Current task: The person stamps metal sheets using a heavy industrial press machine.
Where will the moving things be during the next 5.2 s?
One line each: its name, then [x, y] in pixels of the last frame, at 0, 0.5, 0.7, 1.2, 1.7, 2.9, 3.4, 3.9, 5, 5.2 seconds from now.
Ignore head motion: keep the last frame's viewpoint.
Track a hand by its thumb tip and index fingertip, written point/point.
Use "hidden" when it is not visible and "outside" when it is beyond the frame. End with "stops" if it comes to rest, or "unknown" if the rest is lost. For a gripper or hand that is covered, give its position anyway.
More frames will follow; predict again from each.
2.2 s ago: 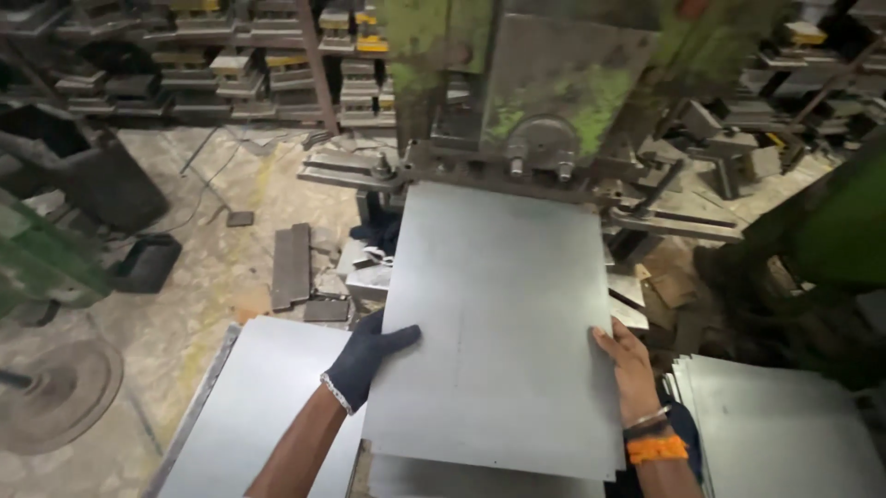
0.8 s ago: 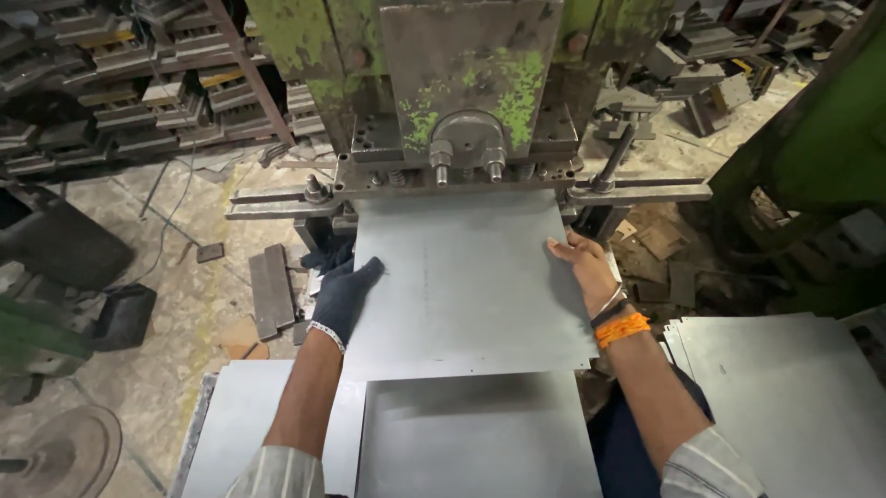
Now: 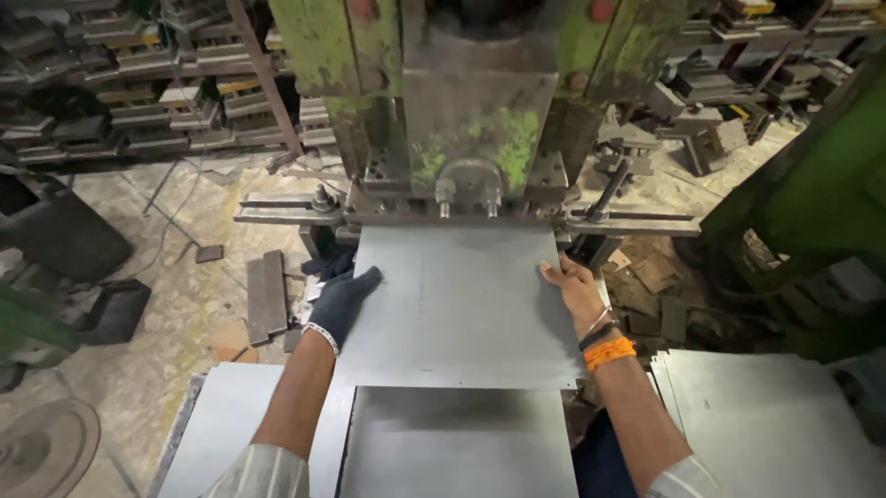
grey metal sheet: [460, 295] [461, 316] [451, 396] [456, 419] [444, 410] stops
grey metal sheet: [256, 443] [256, 443] [256, 443] [256, 443] [256, 443] [264, 485] [258, 478] [296, 418] [445, 291] [448, 289]
left hand: [376, 273]/[380, 270] [373, 305]/[379, 295] [358, 390]/[359, 354] [365, 384]/[346, 360] [338, 376]/[348, 369] [237, 450]/[186, 445] [205, 442]/[187, 447] [189, 454]/[214, 456] [360, 268]/[365, 258] [362, 266]/[367, 261]
right hand: [543, 266]/[536, 258] [546, 293]/[547, 271] [548, 373]/[553, 337] [539, 386]/[567, 354] [442, 378]/[452, 345] [326, 423]/[373, 427] [302, 437]/[316, 438] [376, 367]/[375, 369] [531, 264]/[524, 258] [535, 264]/[532, 256]

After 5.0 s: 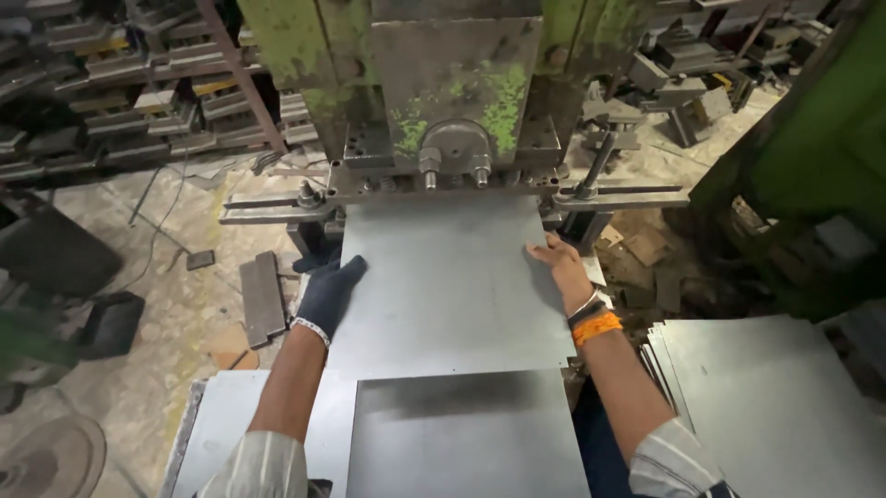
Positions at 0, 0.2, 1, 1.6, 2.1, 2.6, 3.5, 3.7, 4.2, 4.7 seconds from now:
grey metal sheet: [447, 279] [451, 276] [451, 278] [453, 290] [456, 408] [467, 385] stops
grey metal sheet: [256, 450] [256, 450] [256, 450] [256, 450] [256, 450] [256, 450] [264, 461] [238, 464] [344, 383] [450, 307]
left hand: [361, 261]/[366, 250] [364, 259]/[368, 253] [366, 255]/[370, 257] [364, 278]/[370, 269] [365, 394]/[366, 379] [287, 376]/[278, 362] [247, 438]/[204, 436] [208, 437]/[182, 433] [261, 419]/[277, 400] [362, 299]/[364, 289]
right hand: [532, 246]/[525, 240] [536, 246]/[532, 238] [530, 241]/[526, 234] [537, 266]/[533, 249] [542, 389]/[540, 363] [380, 386]/[374, 378] [340, 448]/[372, 447] [277, 437]/[296, 435] [444, 326]/[440, 335] [536, 284]/[529, 276]

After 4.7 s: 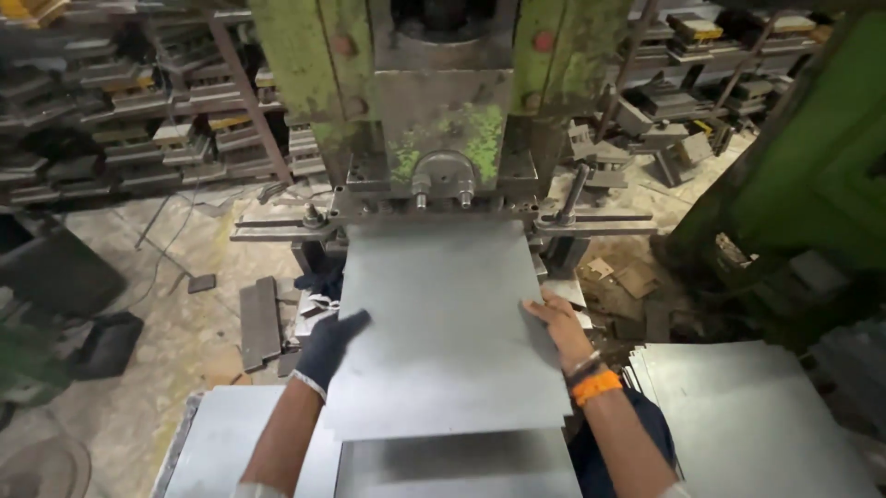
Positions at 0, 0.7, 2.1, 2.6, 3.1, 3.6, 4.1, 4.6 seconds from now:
grey metal sheet: [446, 325] [435, 302] [437, 368] [452, 419] [442, 419] [450, 455] stops
grey metal sheet: [249, 457] [249, 457] [249, 457] [249, 457] [249, 457] [249, 457] outside outside
left hand: [361, 319]/[363, 310] [359, 280]/[361, 274] [355, 364]/[352, 336] [354, 395]/[330, 374] [372, 406]/[352, 379] [269, 416]/[256, 404] [208, 459]/[161, 485] [113, 464]/[104, 485]
right hand: [527, 304]/[520, 297] [511, 270]/[508, 260] [524, 346]/[525, 320] [539, 381]/[561, 360] [505, 391]/[529, 368] [290, 455]/[290, 441] [302, 470]/[307, 464] [294, 446]/[293, 438]

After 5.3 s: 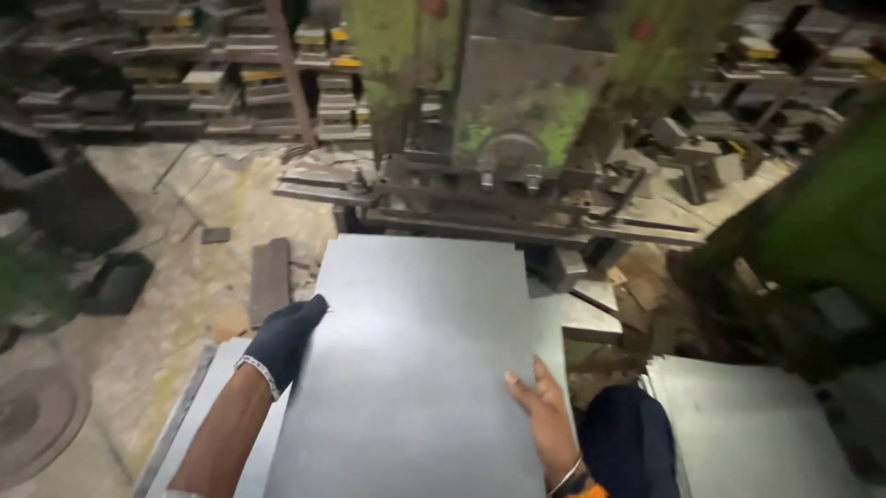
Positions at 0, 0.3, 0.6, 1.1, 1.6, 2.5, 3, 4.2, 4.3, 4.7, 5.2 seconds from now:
grey metal sheet: [415, 380] [482, 343] [481, 328] [482, 287] [482, 283] [474, 283] [472, 302] [479, 394] [477, 390] [467, 442] [467, 442]
left hand: [317, 303]/[327, 308] [373, 316]/[388, 307] [391, 310]/[394, 288] [405, 256]/[404, 250] [412, 247]/[410, 248] [410, 248]/[408, 248] [411, 256]/[409, 256] [428, 344]/[392, 310] [428, 345]/[392, 307] [368, 338]/[373, 334] [261, 359]/[237, 348]
right hand: [509, 375]/[508, 350] [574, 342]/[564, 321] [571, 331]/[563, 313] [558, 273]/[553, 275] [552, 264]/[572, 282] [548, 265]/[547, 268] [549, 279]/[547, 275] [546, 379]/[567, 359] [544, 384]/[569, 363] [453, 358]/[459, 334] [336, 384]/[334, 378]

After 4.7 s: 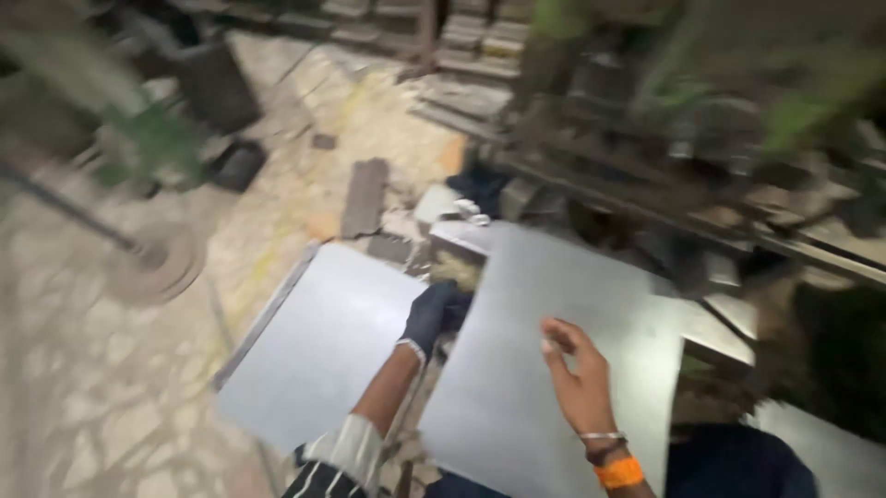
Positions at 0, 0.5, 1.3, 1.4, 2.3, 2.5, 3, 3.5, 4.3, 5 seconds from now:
grey metal sheet: [325, 360] [325, 360] [299, 329] [296, 322] [597, 309] [613, 295] [611, 258] [615, 259] [595, 257] [559, 374]
left hand: [449, 289]/[453, 285] [338, 280]/[318, 263] [251, 258]/[232, 279] [229, 244]/[216, 271] [509, 267]/[512, 253] [525, 243]/[527, 237] [542, 195]/[534, 198] [547, 195]/[538, 199] [537, 192]/[532, 199] [485, 322]/[483, 285]
right hand: [546, 345]/[558, 319] [405, 325]/[404, 318] [405, 323]/[416, 314] [406, 316]/[416, 308] [700, 340]/[697, 310] [712, 325]/[712, 292] [713, 261]/[705, 246] [718, 260]/[707, 248] [698, 254]/[697, 251] [663, 397]/[669, 366]

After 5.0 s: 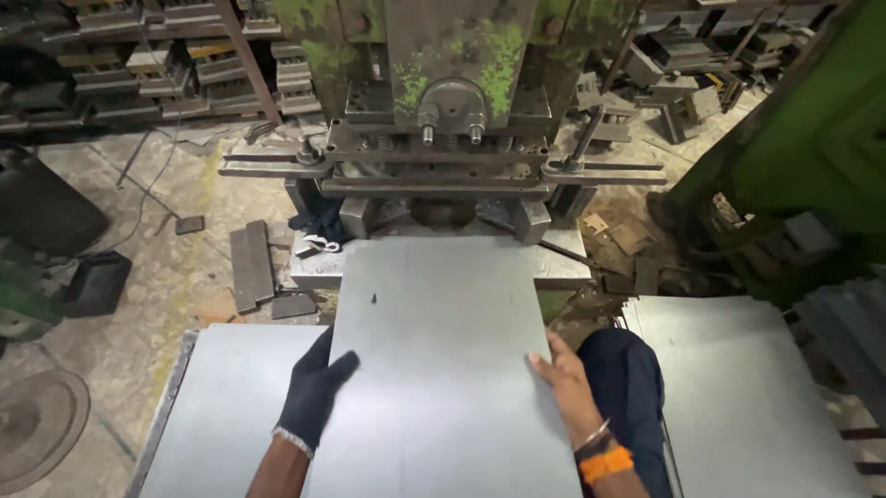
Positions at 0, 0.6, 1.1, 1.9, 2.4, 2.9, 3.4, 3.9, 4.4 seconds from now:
grey metal sheet: [235, 418] [235, 418] [235, 418] [182, 405] [259, 384] [417, 315] [430, 250] [438, 243] [436, 245]
left hand: [355, 356]/[347, 322] [273, 356]/[267, 344] [246, 366]/[206, 356] [118, 386]/[83, 404] [185, 339]/[192, 343] [314, 264]/[334, 260] [353, 238]/[356, 229] [359, 228]/[362, 225] [355, 230]/[357, 223]
right hand: [530, 353]/[530, 324] [460, 346]/[460, 332] [295, 384]/[298, 376] [292, 385]/[316, 365] [374, 369]/[381, 334] [511, 286]/[512, 259] [505, 219]/[502, 221] [511, 213]/[506, 210] [506, 218]/[516, 234]

